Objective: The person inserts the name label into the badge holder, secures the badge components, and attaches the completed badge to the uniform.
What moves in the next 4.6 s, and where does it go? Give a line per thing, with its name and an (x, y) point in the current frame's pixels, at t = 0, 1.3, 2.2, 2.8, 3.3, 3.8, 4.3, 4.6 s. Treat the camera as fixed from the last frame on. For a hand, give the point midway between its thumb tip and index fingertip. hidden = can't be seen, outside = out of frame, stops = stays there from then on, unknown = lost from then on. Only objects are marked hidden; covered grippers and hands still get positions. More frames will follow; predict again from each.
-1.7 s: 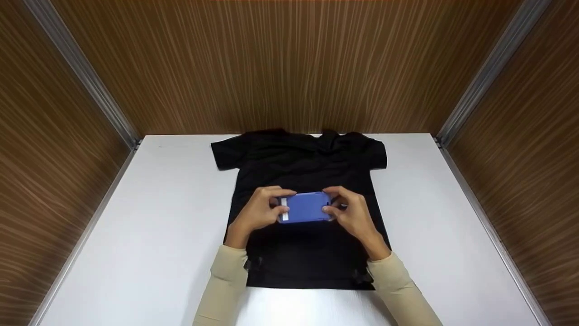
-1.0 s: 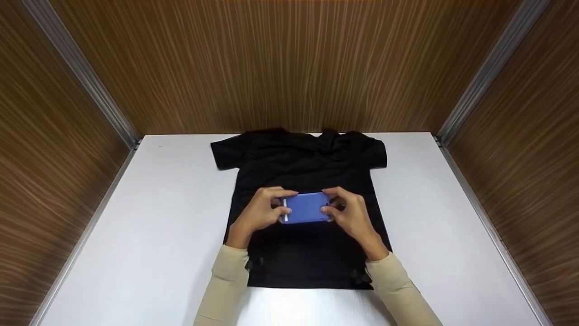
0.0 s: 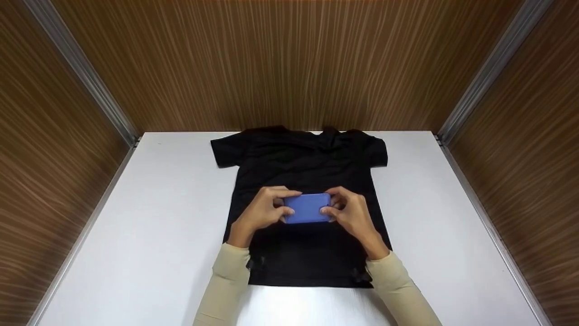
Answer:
blue badge holder with white ID card: (306, 208) (305, 208) (303, 209) (296, 204) stops
blue badge back cover: (308, 208) (306, 208) (304, 209) (297, 204) stops
left hand: (303, 201) (314, 206) (315, 211) (306, 206) stops
right hand: (328, 200) (323, 198) (322, 199) (340, 189) (351, 188) (355, 190) (355, 193) (355, 195)

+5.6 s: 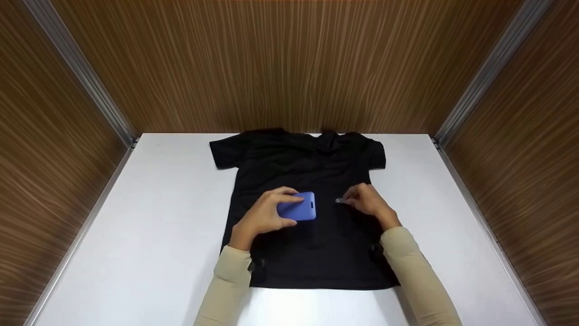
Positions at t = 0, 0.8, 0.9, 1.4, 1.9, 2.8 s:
metal badge clip with clear strap: (346, 201) (342, 200) (341, 198) (338, 198) (330, 203) (322, 205)
right hand: (350, 198) (348, 196) (348, 194) (345, 194) (336, 199) (328, 201)

